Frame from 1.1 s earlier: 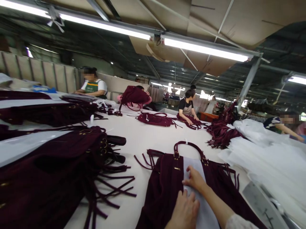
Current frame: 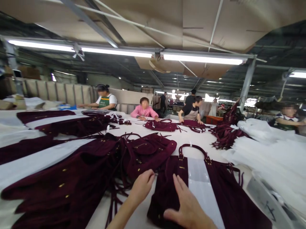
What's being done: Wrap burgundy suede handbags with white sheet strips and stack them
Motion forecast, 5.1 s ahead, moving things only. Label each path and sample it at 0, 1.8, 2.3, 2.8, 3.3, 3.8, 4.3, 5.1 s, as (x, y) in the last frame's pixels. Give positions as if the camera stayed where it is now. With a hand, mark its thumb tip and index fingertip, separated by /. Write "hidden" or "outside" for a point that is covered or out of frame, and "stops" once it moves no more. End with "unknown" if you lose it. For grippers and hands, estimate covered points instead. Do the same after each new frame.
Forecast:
burgundy suede handbag with white strip: (201, 191) (201, 187) (202, 185) (202, 191) (207, 200) (206, 204) (205, 204) (206, 199)
left hand: (156, 178)/(158, 182) (168, 169)/(169, 172) (167, 164)/(167, 171) (169, 170)/(168, 168) (169, 179)/(170, 176) (153, 197)/(158, 192) (156, 223)/(155, 222) (180, 180)/(180, 168)

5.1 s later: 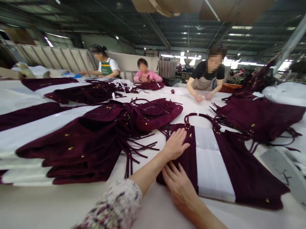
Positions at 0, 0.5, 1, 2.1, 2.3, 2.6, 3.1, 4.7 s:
burgundy suede handbag with white strip: (211, 162) (209, 156) (208, 149) (208, 150) (207, 151) (207, 151) (204, 152) (200, 154)
left hand: (186, 146)/(185, 134) (215, 139)/(217, 138) (253, 153)/(257, 158) (254, 148)/(260, 153) (254, 149)/(261, 153) (257, 153)/(264, 156) (271, 176)/(274, 172) (260, 177)/(264, 183)
right hand: (168, 185)/(159, 169) (164, 182)/(158, 171) (250, 206)/(234, 193) (284, 180)/(265, 170) (271, 181)/(269, 177) (269, 184)/(264, 179) (269, 183)/(265, 179) (254, 197)/(263, 173)

